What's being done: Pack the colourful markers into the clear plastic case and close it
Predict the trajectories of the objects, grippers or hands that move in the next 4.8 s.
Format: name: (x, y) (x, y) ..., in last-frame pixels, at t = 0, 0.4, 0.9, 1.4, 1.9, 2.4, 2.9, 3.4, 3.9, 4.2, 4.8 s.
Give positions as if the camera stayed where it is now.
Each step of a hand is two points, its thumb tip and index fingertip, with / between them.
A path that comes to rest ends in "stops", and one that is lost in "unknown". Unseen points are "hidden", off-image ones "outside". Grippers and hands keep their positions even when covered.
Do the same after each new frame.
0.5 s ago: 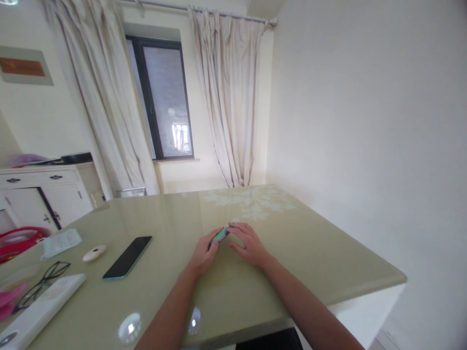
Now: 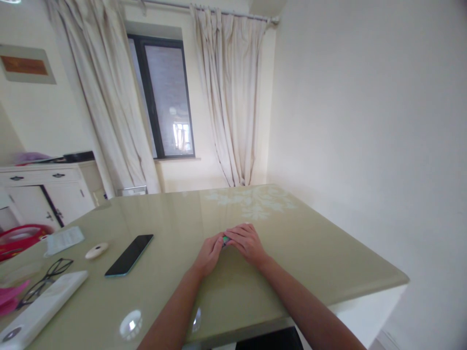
clear plastic marker case: (225, 240) (227, 241) (226, 242) (224, 240) (240, 251) (242, 252) stops
pair of green markers: hidden hidden hidden (217, 229) (217, 256) (217, 256) (218, 256) (221, 253) (223, 246) (222, 244) (219, 230)
bunch of brown and black markers: hidden hidden hidden (220, 237) (228, 259) stops
bunch of yellow and blue markers: hidden hidden hidden (223, 245) (237, 262) stops
left hand: (224, 236)/(234, 235) (214, 230)/(224, 236) (210, 231)/(220, 236) unknown
right hand: (228, 242)/(223, 234) (237, 232)/(233, 220) (240, 230)/(235, 232) (245, 223)/(243, 217) (256, 223)/(253, 218) (217, 235)/(217, 238) (215, 235)/(217, 237) (218, 233)/(219, 234) (223, 223)/(224, 228) (227, 221)/(227, 225) (229, 221)/(225, 225)

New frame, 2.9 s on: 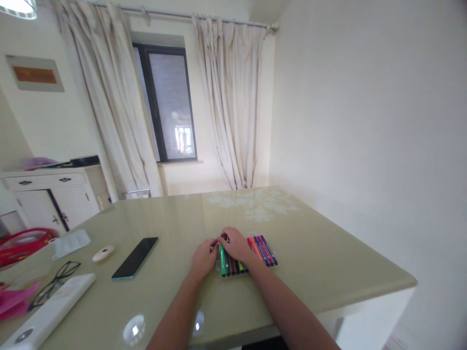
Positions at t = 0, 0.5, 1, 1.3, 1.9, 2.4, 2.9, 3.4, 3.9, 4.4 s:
pair of green markers: (224, 259) (227, 255) (229, 248) (229, 246) (226, 232) (208, 239) (203, 249) stops
bunch of brown and black markers: (233, 265) (233, 265) (233, 265) (233, 265) (233, 265) (238, 264) (239, 262) (236, 249) (204, 231) (196, 251)
left hand: (218, 243)/(221, 242) (219, 246)/(222, 240) (216, 235)/(225, 237) (225, 239)/(229, 234) (219, 242)/(219, 231) (208, 241)/(208, 240) (221, 247)/(225, 246) (221, 239)/(225, 240) (204, 238)/(202, 234) (219, 243)/(218, 239)
right hand: (219, 238)/(221, 240) (222, 235)/(223, 237) (227, 226)/(228, 231) (231, 224)/(231, 228) (233, 224)/(229, 228) (227, 232)/(230, 240) (225, 230)/(230, 238) (235, 220)/(236, 234) (238, 220)/(236, 230) (230, 235)/(234, 244)

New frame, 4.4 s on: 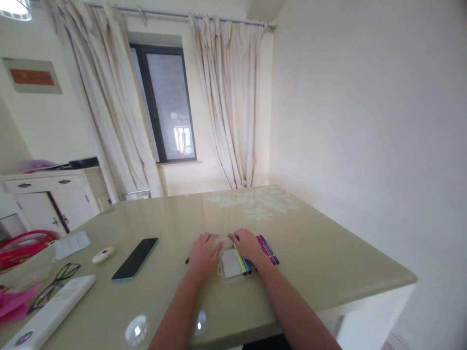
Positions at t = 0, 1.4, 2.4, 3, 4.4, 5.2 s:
bunch of yellow and blue markers: (243, 262) (194, 240) (180, 247) stops
bunch of pink markers: (251, 258) (251, 258) (253, 259) (253, 259) (253, 249) (208, 238)
left hand: (219, 242)/(217, 238) (192, 244)/(192, 248) (216, 243)/(215, 234) (223, 249)/(228, 244) (223, 247)/(225, 242) (205, 243)/(204, 241)
right hand: (229, 234)/(234, 243) (246, 215)/(241, 223) (240, 228)/(244, 237) (239, 227)/(244, 237) (250, 215)/(255, 228) (252, 220)/(249, 231)

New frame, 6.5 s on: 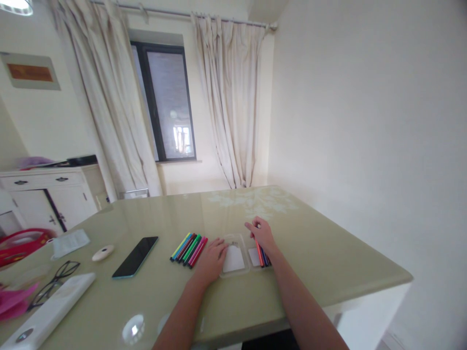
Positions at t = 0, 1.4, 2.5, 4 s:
orange marker: (260, 255) (262, 246) (213, 235) (206, 250)
dark blue marker: (263, 255) (258, 250) (216, 233) (201, 252)
left hand: (226, 248)/(230, 244) (225, 248)/(229, 244) (213, 241)/(211, 239) (235, 259)/(235, 249)
right hand: (246, 223)/(254, 228) (259, 215)/(265, 222) (253, 217)/(248, 223) (253, 221)/(260, 230)

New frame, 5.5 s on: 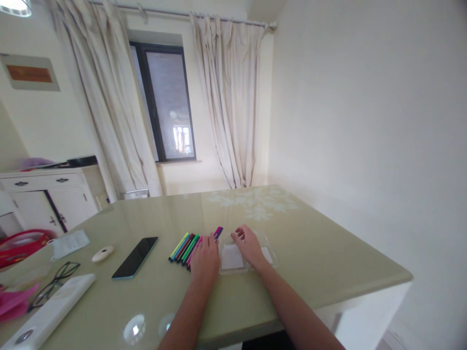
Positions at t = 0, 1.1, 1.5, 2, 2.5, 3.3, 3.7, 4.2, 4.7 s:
clear plastic marker case: (247, 252) (262, 245) (274, 242) stops
magenta marker: (217, 232) (209, 242) (209, 243) hidden hidden (216, 242) (222, 241) (213, 243) (219, 250)
dark purple marker: (220, 231) (213, 243) (214, 245) (224, 244) (219, 243) (220, 254) (220, 254) (220, 254) (222, 251)
dark purple marker cap: hidden hidden (215, 244) (227, 242) (241, 227) hidden hidden (233, 235) (233, 235)
magenta marker cap: hidden hidden hidden hidden hidden (218, 239) (227, 238) (238, 234) (236, 237)
left hand: (216, 243)/(214, 237) (208, 249)/(206, 242) (211, 249)/(208, 246) (226, 246)/(227, 247) (218, 246)/(218, 247) (212, 245)/(211, 248) (217, 243)/(218, 245) (210, 246)/(212, 239) (217, 249)/(217, 254)
right hand: (233, 232)/(236, 234) (252, 236)/(248, 235) (262, 233)/(258, 233) (228, 241)/(225, 244) (244, 226)/(240, 229) (225, 239)/(221, 234) (226, 238)/(222, 239) (235, 232)/(231, 234) (236, 238)/(234, 239)

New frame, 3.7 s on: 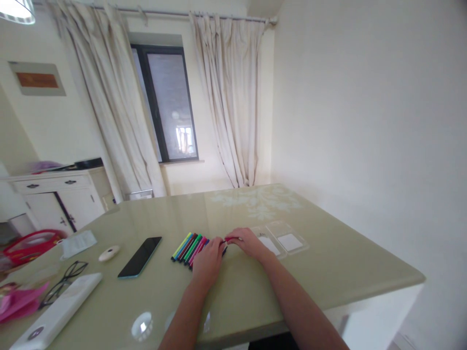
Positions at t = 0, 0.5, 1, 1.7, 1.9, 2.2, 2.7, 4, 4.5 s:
orange marker: (207, 248) (207, 248) (207, 248) (207, 248) (209, 244) (217, 244) (223, 244) (221, 260) (221, 260)
dark blue marker: (203, 253) (203, 253) (203, 253) (203, 253) hidden hidden hidden (207, 245) (213, 244)
magenta marker: (225, 241) (216, 243) (222, 250) (228, 257) (224, 261) stops
dark purple marker: (224, 252) (224, 252) (225, 251) (234, 256) (227, 263) stops
magenta marker cap: (230, 238) (240, 234) (238, 237) (237, 239) (237, 239) (237, 239) (237, 239) (237, 239) hidden
left hand: (219, 243)/(221, 245) (213, 246)/(215, 239) (220, 248)/(220, 254) (229, 252)/(226, 255) (211, 246)/(209, 249) (213, 246)/(211, 250) (222, 246)/(222, 248) (211, 246)/(211, 249) (209, 248)/(208, 249)
right hand: (229, 238)/(225, 239) (238, 232)/(234, 233) (239, 238)/(237, 239) (238, 237)/(235, 238) (239, 233)/(236, 234) (231, 236)/(227, 234) (226, 243)/(221, 245) (239, 237)/(238, 238) (234, 235)/(232, 235)

